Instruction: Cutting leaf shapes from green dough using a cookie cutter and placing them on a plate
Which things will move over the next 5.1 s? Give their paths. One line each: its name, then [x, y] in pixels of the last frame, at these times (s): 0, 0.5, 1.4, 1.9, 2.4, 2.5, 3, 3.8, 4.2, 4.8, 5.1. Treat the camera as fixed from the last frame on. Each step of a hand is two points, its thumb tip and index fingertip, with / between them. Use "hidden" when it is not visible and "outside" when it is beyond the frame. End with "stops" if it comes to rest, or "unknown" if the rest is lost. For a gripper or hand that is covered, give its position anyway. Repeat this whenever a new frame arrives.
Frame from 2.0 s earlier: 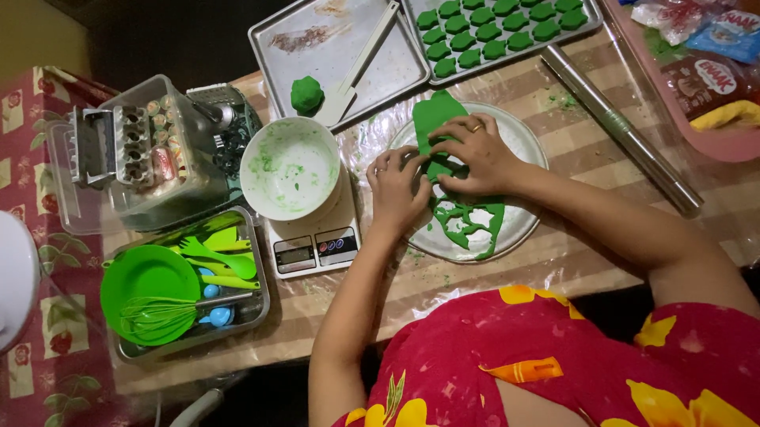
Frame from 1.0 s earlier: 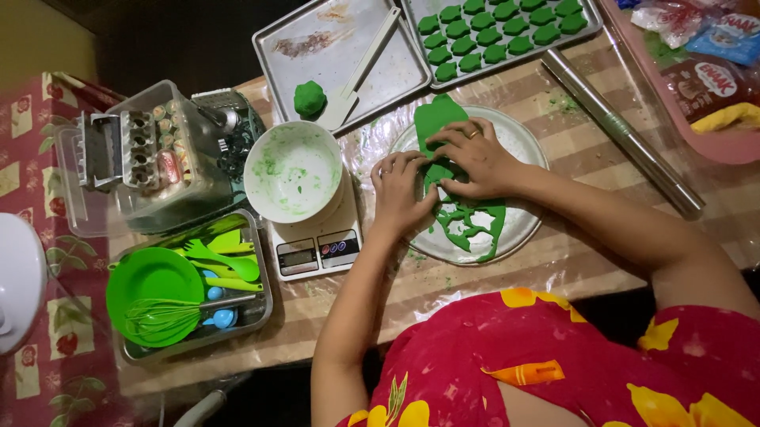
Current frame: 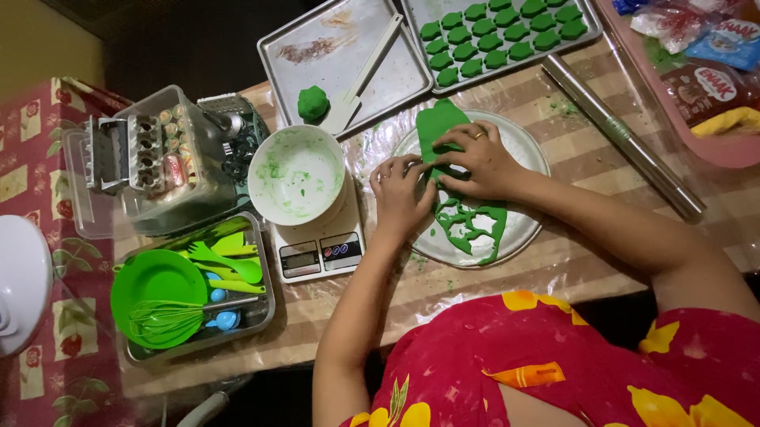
small metal leaf cookie cutter: [446, 171] [447, 171] [445, 169] [445, 167] [438, 173] [438, 173] [438, 174] [435, 183] stops
left hand: [431, 182]/[428, 168] [433, 181]/[429, 169] [429, 180]/[425, 165] [428, 180]/[427, 168] [439, 180]/[432, 169] [441, 183]/[433, 168] [433, 185]/[431, 170] [443, 182]/[436, 178] [443, 185]/[437, 181] stops

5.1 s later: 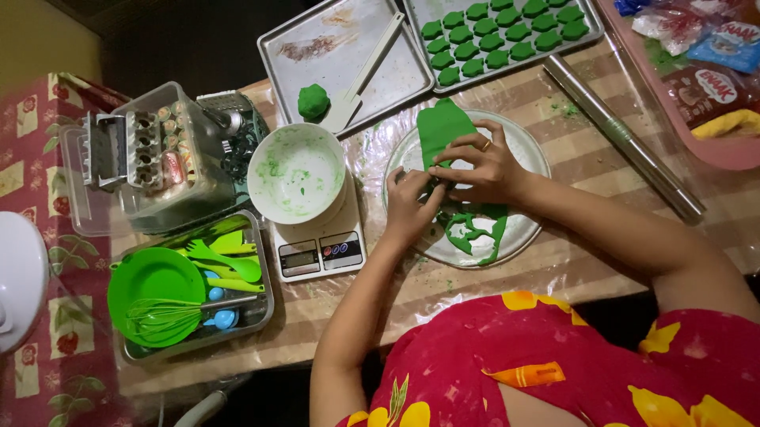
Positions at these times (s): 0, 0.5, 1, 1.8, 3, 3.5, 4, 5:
left hand: [443, 185]/[440, 183] [441, 186]/[436, 171] [435, 179]/[428, 160] [442, 182]/[429, 156] [440, 181]/[436, 167] [440, 179]/[438, 167] [439, 181]/[437, 169] [438, 178]/[433, 159]
right hand: [441, 182]/[431, 172] [438, 182]/[432, 169] [439, 177]/[436, 157] [438, 175]/[439, 165] stops

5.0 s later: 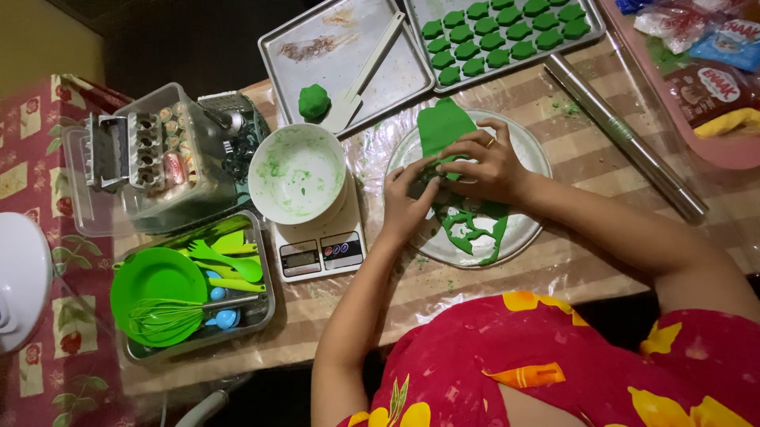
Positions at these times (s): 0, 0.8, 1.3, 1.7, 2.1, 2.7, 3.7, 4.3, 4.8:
small metal leaf cookie cutter: [439, 171] [457, 163] [458, 163] [457, 162] [456, 163] [449, 164] [445, 176] stops
left hand: [438, 178]/[433, 159] [408, 164]/[404, 143] [415, 165]/[400, 143] [423, 168]/[408, 144] [410, 166]/[409, 147] [425, 171]/[410, 150] [433, 177]/[414, 144] [440, 181]/[419, 143] [439, 183]/[423, 150]
right hand: [440, 174]/[438, 169] [440, 169]/[443, 150] [439, 170]/[443, 153] [438, 169]/[442, 152] [438, 168]/[440, 157] [438, 173]/[435, 148] [434, 185]/[431, 164] stops

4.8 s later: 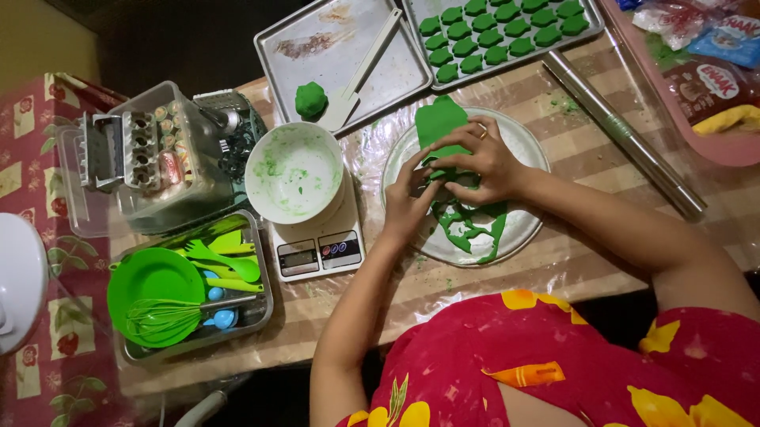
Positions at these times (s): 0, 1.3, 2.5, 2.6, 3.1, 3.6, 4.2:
small metal leaf cookie cutter: [448, 174] [447, 170] [467, 154] [464, 155] [445, 175] stops
right hand: [440, 185]/[432, 166] [444, 166]/[444, 168] [447, 155]/[449, 151] [445, 164]/[447, 151] [436, 182]/[431, 165] stops

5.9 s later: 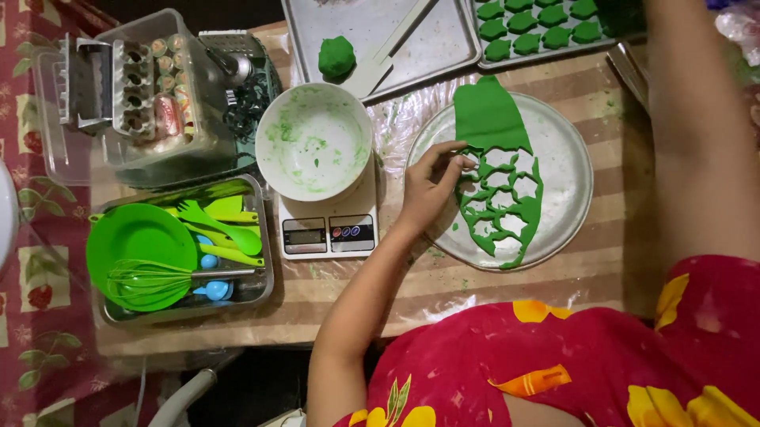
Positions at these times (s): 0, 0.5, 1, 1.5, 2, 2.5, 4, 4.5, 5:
small metal leaf cookie cutter: hidden hidden hidden hidden [504, 154] [516, 141] [522, 126] stops
left hand: [462, 157]/[468, 142] [461, 157]/[470, 145] [461, 157]/[469, 146] [451, 154]/[453, 136] [466, 163]/[465, 142] [472, 156]/[469, 139] [498, 182]/[491, 143] [493, 181]/[495, 160] [492, 178]/[489, 155]

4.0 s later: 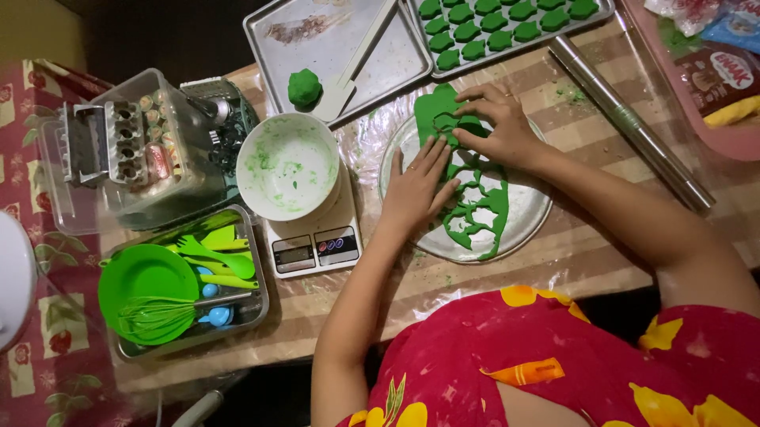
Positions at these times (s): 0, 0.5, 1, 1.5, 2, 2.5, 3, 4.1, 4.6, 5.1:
left hand: [460, 181]/[450, 147] [455, 181]/[456, 162] [453, 178]/[449, 158] [448, 175]/[447, 167] [421, 165]/[423, 150] stops
right hand: [452, 131]/[455, 115] [452, 132]/[453, 116] [451, 132]/[453, 116] [451, 133]/[454, 116] [448, 141]/[450, 124] stops

